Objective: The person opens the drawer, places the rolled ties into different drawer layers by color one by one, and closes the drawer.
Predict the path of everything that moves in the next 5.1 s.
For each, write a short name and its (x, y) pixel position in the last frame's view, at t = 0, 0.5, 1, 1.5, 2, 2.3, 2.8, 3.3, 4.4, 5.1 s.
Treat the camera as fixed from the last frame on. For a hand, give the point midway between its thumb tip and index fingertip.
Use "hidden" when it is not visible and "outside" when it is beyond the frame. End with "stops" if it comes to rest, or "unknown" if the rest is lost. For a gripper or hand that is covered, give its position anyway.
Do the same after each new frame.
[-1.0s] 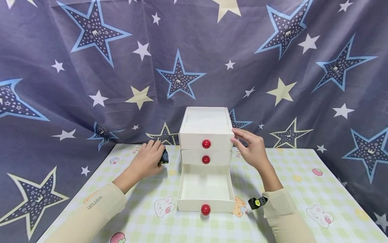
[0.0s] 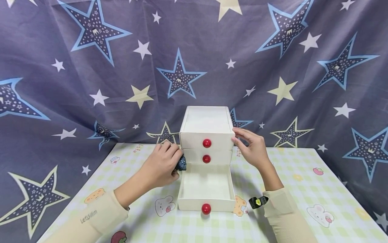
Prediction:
dark blue patterned rolled tie: (181, 163) (192, 171) (202, 178) (204, 181) (208, 183) (209, 184) (209, 184) (209, 185) (208, 188) (205, 182)
left hand: (173, 161) (185, 166) (195, 173) (197, 178) (202, 180) (202, 182) (203, 182) (206, 184) (205, 184) (209, 195)

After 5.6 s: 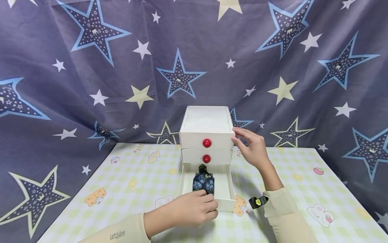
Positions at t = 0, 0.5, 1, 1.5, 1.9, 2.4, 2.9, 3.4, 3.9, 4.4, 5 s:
dark blue patterned rolled tie: (204, 182) (204, 182) (204, 182) (204, 182) (203, 183) (203, 182) (202, 177) (202, 174) (202, 173) (203, 171) (203, 169)
white drawer with red knob: (214, 192) (207, 195) (206, 195) (207, 194) (207, 193) (206, 191) (206, 187) (206, 183) (206, 182) (206, 179) (208, 175)
left hand: (208, 210) (205, 214) (204, 213) (204, 213) (204, 211) (204, 208) (203, 202) (204, 198) (203, 195) (203, 192) (203, 186)

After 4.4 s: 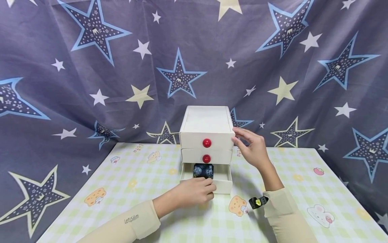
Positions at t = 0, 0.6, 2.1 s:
white drawer with red knob: (207, 178) (209, 175) (213, 171)
left hand: (204, 192) (203, 186) (203, 175)

